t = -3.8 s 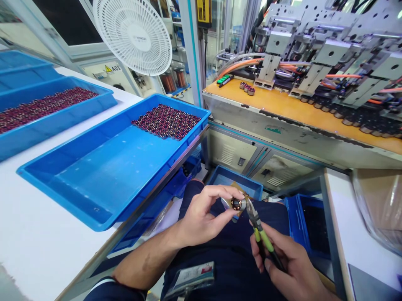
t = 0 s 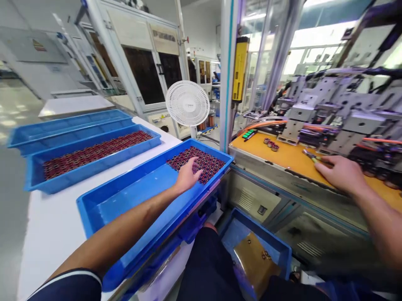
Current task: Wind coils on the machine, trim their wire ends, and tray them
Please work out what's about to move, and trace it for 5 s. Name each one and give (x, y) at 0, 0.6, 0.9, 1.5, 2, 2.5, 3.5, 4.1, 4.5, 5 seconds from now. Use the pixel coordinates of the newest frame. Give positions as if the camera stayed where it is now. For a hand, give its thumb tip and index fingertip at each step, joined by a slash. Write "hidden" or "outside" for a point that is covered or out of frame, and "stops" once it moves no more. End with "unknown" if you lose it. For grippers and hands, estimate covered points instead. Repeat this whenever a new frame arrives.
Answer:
green-handled wire cutters: hidden (318, 159) (317, 159) (330, 173) stops
stator coil with red wire: (275, 148) (277, 148) (274, 153) (290, 272) outside outside outside outside outside outside
left hand: (205, 169)/(203, 158) (283, 152)/(274, 137) (282, 157)/(277, 141) (283, 274)/(287, 258) outside/(297, 275) outside/(307, 299) outside outside outside outside

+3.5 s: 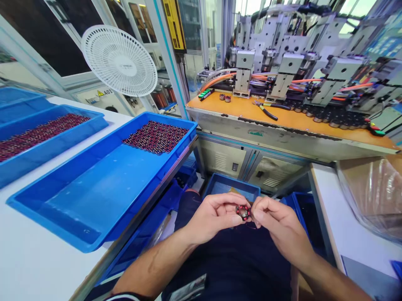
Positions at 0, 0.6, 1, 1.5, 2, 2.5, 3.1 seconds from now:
stator coil with red wire: (244, 212) (247, 225) (243, 222) (243, 225) (239, 228) (235, 226) (239, 232)
left hand: (242, 222)/(245, 204) (246, 235)/(251, 217) (242, 234)/(247, 214) (242, 239)/(246, 219) (237, 247)/(244, 218) (235, 244)/(241, 224) (236, 246)/(246, 226)
right hand: (256, 209)/(259, 224) (256, 210)/(255, 205) (252, 205)/(259, 217) (249, 217)/(252, 230) (249, 224)/(251, 239) (258, 234)/(257, 236) (256, 236)/(246, 238)

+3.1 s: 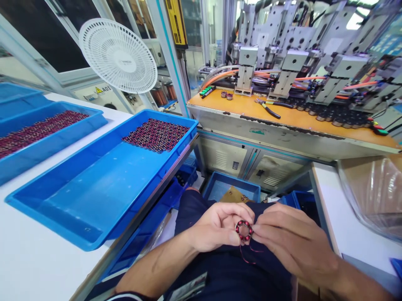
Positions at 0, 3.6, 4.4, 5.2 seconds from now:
stator coil with red wire: (244, 231) (240, 218) (241, 209) (246, 205)
left hand: (241, 245)/(251, 225) (240, 240)/(245, 216) (241, 225)/(239, 210) (253, 225)/(245, 198)

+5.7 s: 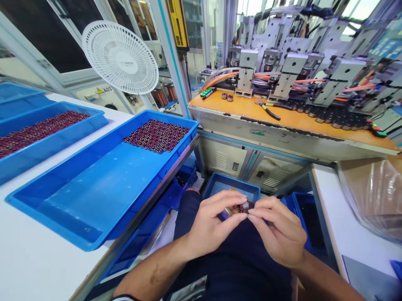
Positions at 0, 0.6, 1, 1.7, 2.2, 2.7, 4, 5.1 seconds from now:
green-handled wire cutters: (268, 110) (268, 110) (268, 110) (264, 103) (277, 124) (255, 233) (252, 232) (252, 235)
stator coil with red wire: (245, 207) (236, 208) (233, 213) (204, 189) (206, 192) (227, 203) (232, 207) (226, 210)
left hand: (246, 216)/(249, 202) (240, 216)/(245, 208) (238, 223)/(245, 215) (204, 197)/(208, 193) (208, 199)/(211, 195) (226, 211)/(231, 206) (230, 216)/(236, 210) (224, 221)/(217, 209)
right hand: (252, 216)/(250, 216) (286, 206)/(284, 202) (248, 215)/(251, 228) (258, 110)/(267, 108) (277, 134)/(278, 122) (253, 251)/(249, 222) (252, 246)/(242, 221) (260, 266)/(245, 228)

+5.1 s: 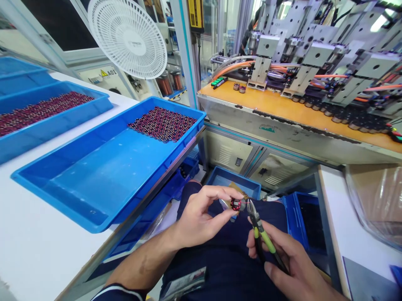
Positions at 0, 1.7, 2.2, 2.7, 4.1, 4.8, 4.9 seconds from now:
green-handled wire cutters: (261, 231) hidden hidden (276, 100) (278, 92) (282, 102) (282, 102)
stator coil with red wire: (238, 204) (172, 188) (160, 145) (162, 139) hidden hidden hidden
stator coil with copper wire: (237, 86) (237, 86) (237, 86) (237, 86) (204, 96) (256, 192) (255, 195)
left hand: (234, 215)/(231, 202) (171, 183)/(178, 182) (166, 142)/(165, 142) (166, 136)/(164, 134) (221, 99)/(212, 81) (254, 204)/(263, 163) (254, 207)/(264, 167)

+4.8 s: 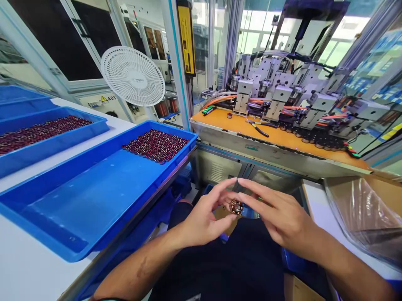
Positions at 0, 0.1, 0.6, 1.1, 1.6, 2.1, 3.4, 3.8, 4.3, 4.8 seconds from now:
stator coil with copper wire: (236, 207) (236, 209) (233, 217) (229, 209) (227, 205) (231, 214) (231, 210) (234, 216) (236, 218) (237, 223)
left hand: (236, 218)/(239, 180) (235, 221)/(240, 183) (236, 229)/(242, 192) (233, 220)/(230, 182) (230, 214)/(231, 181) (230, 222)/(237, 184) (232, 220)/(232, 201) (236, 226)/(240, 209) (235, 226)/(238, 210) (236, 229)/(240, 215)
right hand: (266, 208)/(240, 197) (260, 210)/(241, 202) (257, 215)/(234, 205) (255, 221)/(243, 221) (247, 225)/(245, 217) (232, 212)/(239, 214) (244, 207)/(243, 216) (234, 214)/(242, 217) (242, 212)/(245, 216) (242, 212)/(244, 218)

